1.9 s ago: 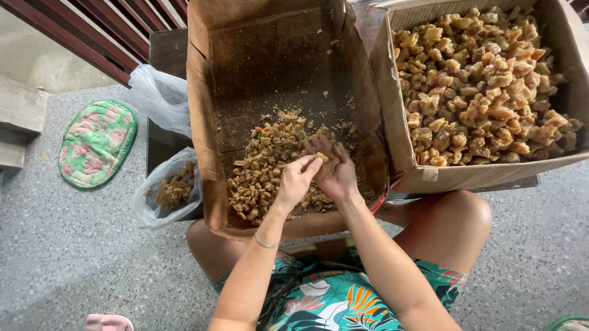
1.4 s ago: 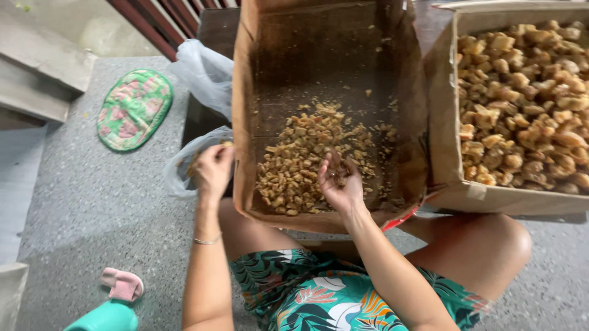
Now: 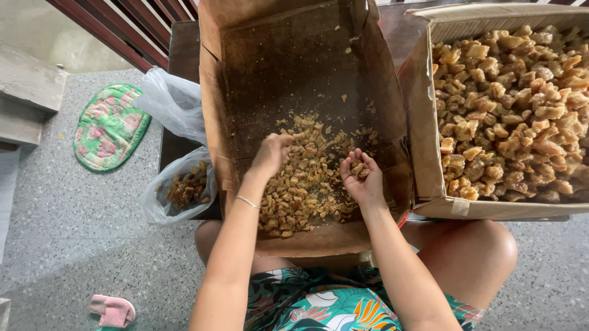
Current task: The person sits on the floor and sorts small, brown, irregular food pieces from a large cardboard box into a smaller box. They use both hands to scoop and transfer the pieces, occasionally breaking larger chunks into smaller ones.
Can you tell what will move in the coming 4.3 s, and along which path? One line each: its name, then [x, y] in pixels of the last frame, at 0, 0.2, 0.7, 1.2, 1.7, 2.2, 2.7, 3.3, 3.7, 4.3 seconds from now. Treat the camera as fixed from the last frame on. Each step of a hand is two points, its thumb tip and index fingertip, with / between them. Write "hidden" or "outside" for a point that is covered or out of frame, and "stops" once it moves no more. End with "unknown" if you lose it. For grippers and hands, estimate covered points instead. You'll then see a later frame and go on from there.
handful of brown food pieces: [359, 169] [358, 167] [340, 171] [346, 166] [351, 166] [350, 166] [342, 165] [356, 160] [354, 160] [346, 159]
left hand: [285, 149]/[291, 143] [291, 147]/[295, 147] [290, 126]/[297, 121] [317, 146]/[321, 145] [308, 128]/[311, 127] [312, 128]/[315, 131] [335, 149]/[341, 140] [316, 149]/[320, 136] [306, 141]/[309, 134] [326, 147]/[333, 137]
right hand: [364, 154]/[360, 152] [366, 153]/[357, 150] [344, 151]/[336, 153] [359, 145]/[338, 142] [356, 149]/[350, 150] [359, 150]/[351, 146] [359, 145]/[337, 139] [373, 146]/[361, 141] [369, 146]/[359, 142] [358, 142]/[345, 140]

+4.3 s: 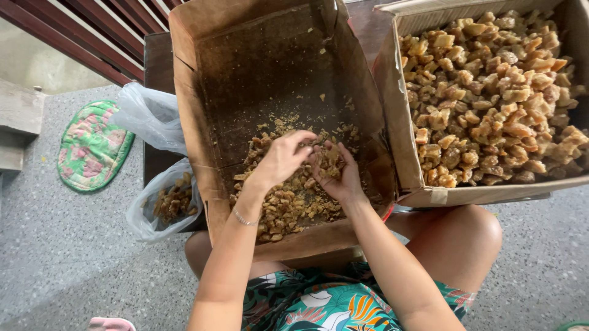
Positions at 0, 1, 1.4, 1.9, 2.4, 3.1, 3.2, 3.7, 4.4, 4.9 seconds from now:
handful of brown food pieces: hidden hidden hidden [322, 156] [342, 164] [348, 165] [347, 164] [342, 161] [350, 161] [352, 163]
left hand: [308, 151]/[314, 140] [280, 167]/[287, 158] [282, 164]/[286, 163] [304, 161]/[307, 146] [295, 167]/[293, 165] [306, 174]/[310, 165] [303, 171]/[310, 159] [302, 158]/[306, 150] [298, 151]/[297, 155] [298, 152]/[303, 148]
right hand: [340, 143]/[327, 142] [426, 100]/[418, 101] [306, 186]/[308, 176] [332, 150]/[320, 152] [349, 148]/[343, 150] [359, 149]/[347, 146] [358, 149]/[346, 144] [353, 143]/[341, 143] [363, 145]/[350, 141] [369, 148]/[355, 144]

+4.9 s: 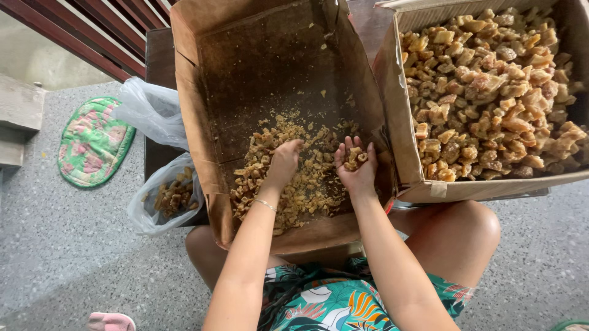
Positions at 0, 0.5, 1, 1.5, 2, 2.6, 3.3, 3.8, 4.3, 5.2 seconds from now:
handful of brown food pieces: [354, 158] [334, 159] [344, 160] [338, 159] [340, 161] [328, 162] [338, 160] [334, 159] [322, 159] hidden
left hand: [300, 147]/[305, 143] [323, 158]/[328, 150] [275, 143]/[276, 131] [253, 129]/[264, 129] [270, 138]/[274, 142] [308, 153]/[312, 150] [279, 145]/[290, 143] [286, 140]/[282, 137] [313, 153]/[318, 142] [245, 162]/[246, 155]
right hand: [371, 144]/[358, 139] [351, 140]/[328, 138] [359, 142]/[344, 143] [355, 141]/[338, 139] [356, 143]/[341, 140] [345, 142]/[326, 143] [349, 141]/[339, 142] [347, 140]/[335, 139] [334, 138]/[313, 141] outside

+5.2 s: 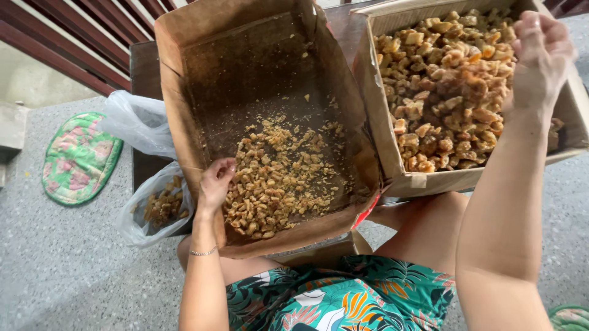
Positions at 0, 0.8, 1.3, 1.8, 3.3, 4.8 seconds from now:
left hand: [233, 168]/[234, 161] [250, 146]/[252, 138] [265, 147]/[266, 138] [265, 146]/[263, 147] [282, 142]/[283, 129] [269, 151]/[269, 152]
right hand: [533, 15]/[532, 16] [312, 152]/[310, 151] [308, 147]/[298, 153] [316, 147]/[308, 151] [313, 147]/[301, 150] [320, 148]/[311, 147]

